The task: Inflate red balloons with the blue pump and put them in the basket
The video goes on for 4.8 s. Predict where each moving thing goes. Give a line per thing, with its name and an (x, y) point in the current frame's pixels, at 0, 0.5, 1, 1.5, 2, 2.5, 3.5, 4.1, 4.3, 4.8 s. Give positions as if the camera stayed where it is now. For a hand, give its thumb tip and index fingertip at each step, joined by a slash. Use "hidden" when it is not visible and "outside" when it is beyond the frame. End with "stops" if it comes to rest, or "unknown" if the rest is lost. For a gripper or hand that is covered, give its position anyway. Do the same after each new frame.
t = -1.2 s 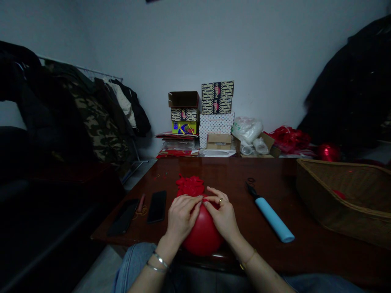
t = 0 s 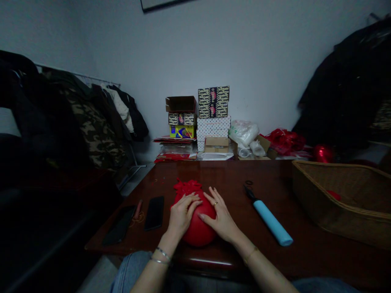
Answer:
red balloon: (199, 220) (199, 219) (201, 214) (204, 214) (205, 214) (205, 214) (206, 211) (215, 191) (222, 188) (249, 179)
left hand: (198, 203)/(202, 201) (189, 196)/(191, 192) (200, 207)/(202, 194) (206, 228)/(199, 193) (207, 229)/(200, 194) (209, 231)/(200, 195) (206, 230)/(200, 192) unknown
right hand: (202, 215)/(204, 193) (200, 216)/(202, 197) (202, 212)/(200, 202) (206, 212)/(206, 198) (206, 213)/(203, 210) (209, 208)/(207, 211) (215, 238)/(217, 192) (229, 213)/(232, 183) (236, 208)/(240, 180) (269, 202)/(279, 173)

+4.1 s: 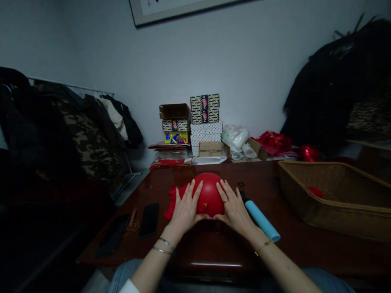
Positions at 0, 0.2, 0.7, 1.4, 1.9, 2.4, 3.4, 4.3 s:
red balloon: (208, 195) (214, 191) (238, 181) (289, 167) (327, 167) (331, 191) stops
right hand: (218, 213)/(219, 185) (224, 209)/(226, 182) (253, 201)/(258, 174) (309, 186)/(335, 159) (348, 182)/(385, 155) (356, 188)/(387, 164) (241, 205)/(243, 190) (250, 213)/(250, 201)

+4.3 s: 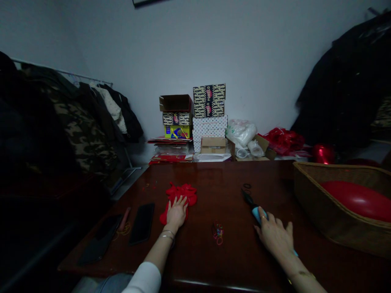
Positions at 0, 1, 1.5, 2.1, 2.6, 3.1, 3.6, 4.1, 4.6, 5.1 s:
red balloon: hidden (200, 214) (204, 206) (203, 203) (193, 195) (194, 196) (197, 199) (196, 200) (194, 200) (188, 196)
blue balloon pump: (266, 223) (265, 222) (265, 221) (263, 220) (239, 226) (238, 227) (237, 228) (234, 229) (228, 235) (220, 230)
left hand: (186, 205)/(187, 198) (208, 202)/(198, 197) (207, 214)/(197, 205) (202, 204)/(204, 209) (194, 195)/(196, 191) (198, 194)/(200, 191) (202, 196)/(205, 195) (203, 197)/(210, 195) (198, 196)/(204, 203) (192, 193)/(196, 199)
right hand: (260, 224)/(260, 209) (264, 222)/(262, 207) (263, 221)/(263, 206) (263, 222)/(260, 206) (245, 233)/(236, 211) (244, 234)/(235, 213) (243, 235)/(234, 213) (240, 236)/(233, 213) (233, 248)/(228, 218) (230, 242)/(226, 222)

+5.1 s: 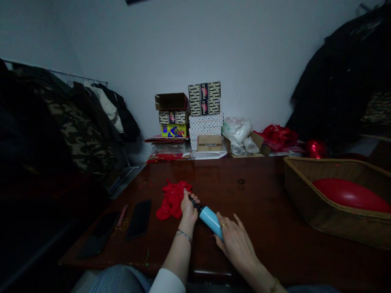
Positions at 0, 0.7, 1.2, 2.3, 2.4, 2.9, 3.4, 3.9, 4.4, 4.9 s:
red balloon: (181, 192) (173, 188) (175, 185) (166, 184) (166, 184) (180, 184) (173, 185) (169, 185) (180, 185) (170, 184)
blue balloon pump: (213, 222) (222, 228) (211, 218) (225, 228) (223, 225) (212, 215) (218, 224) (224, 228) (213, 216) (223, 230)
left hand: (186, 189)/(189, 194) (179, 182)/(184, 187) (185, 186)/(189, 192) (176, 181)/(179, 186) (176, 182)/(179, 187) (190, 185)/(193, 192) (183, 185)/(186, 190) (180, 184)/(184, 190) (191, 187)/(194, 193) (181, 184)/(183, 189)
right hand: (219, 232)/(217, 214) (230, 243)/(230, 220) (216, 228)/(217, 211) (233, 243)/(234, 223) (232, 240)/(232, 220) (215, 226)/(219, 209) (226, 237)/(227, 220) (232, 240)/(232, 222) (216, 227)/(220, 210) (231, 244)/(232, 226)

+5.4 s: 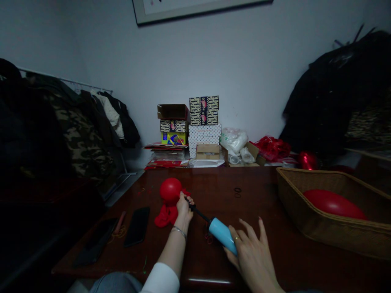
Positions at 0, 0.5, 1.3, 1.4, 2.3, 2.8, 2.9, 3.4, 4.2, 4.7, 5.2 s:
blue balloon pump: (221, 233) (209, 223) (225, 240) (224, 239) (210, 226) (224, 237) (224, 236) (215, 226) (219, 233) (219, 232) (208, 221)
left hand: (182, 191)/(185, 196) (187, 193)/(192, 201) (179, 191)/(184, 197) (178, 192)/(184, 197) (186, 194)/(191, 201) (178, 190)/(183, 195) (179, 190)/(183, 195) (183, 191)/(188, 197) (176, 190)/(180, 195) (175, 191)/(182, 195) (184, 191)/(190, 198)
right hand: (229, 244)/(229, 228) (212, 232)/(217, 217) (232, 254)/(233, 235) (231, 253)/(232, 235) (214, 236)/(219, 221) (232, 251)/(233, 233) (232, 250)/(233, 232) (221, 237)/(223, 220) (226, 245)/(227, 229) (226, 241)/(227, 226) (212, 230)/(217, 215)

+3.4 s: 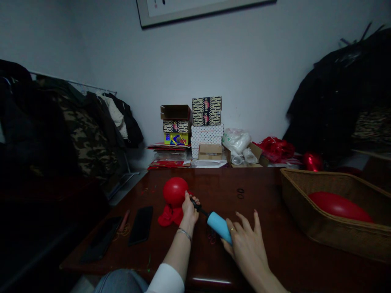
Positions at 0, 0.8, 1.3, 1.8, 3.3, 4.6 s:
blue balloon pump: (219, 226) (222, 233) (223, 232) (212, 220) (215, 223) (220, 228)
left hand: (187, 191)/(191, 196) (180, 190)/(183, 195) (179, 190)/(185, 195) (188, 191)/(193, 198) stops
right hand: (224, 237)/(227, 220) (229, 245)/(230, 229) (230, 241)/(230, 226) (216, 230)/(220, 215) (219, 233)/(222, 218) (227, 238)/(228, 224)

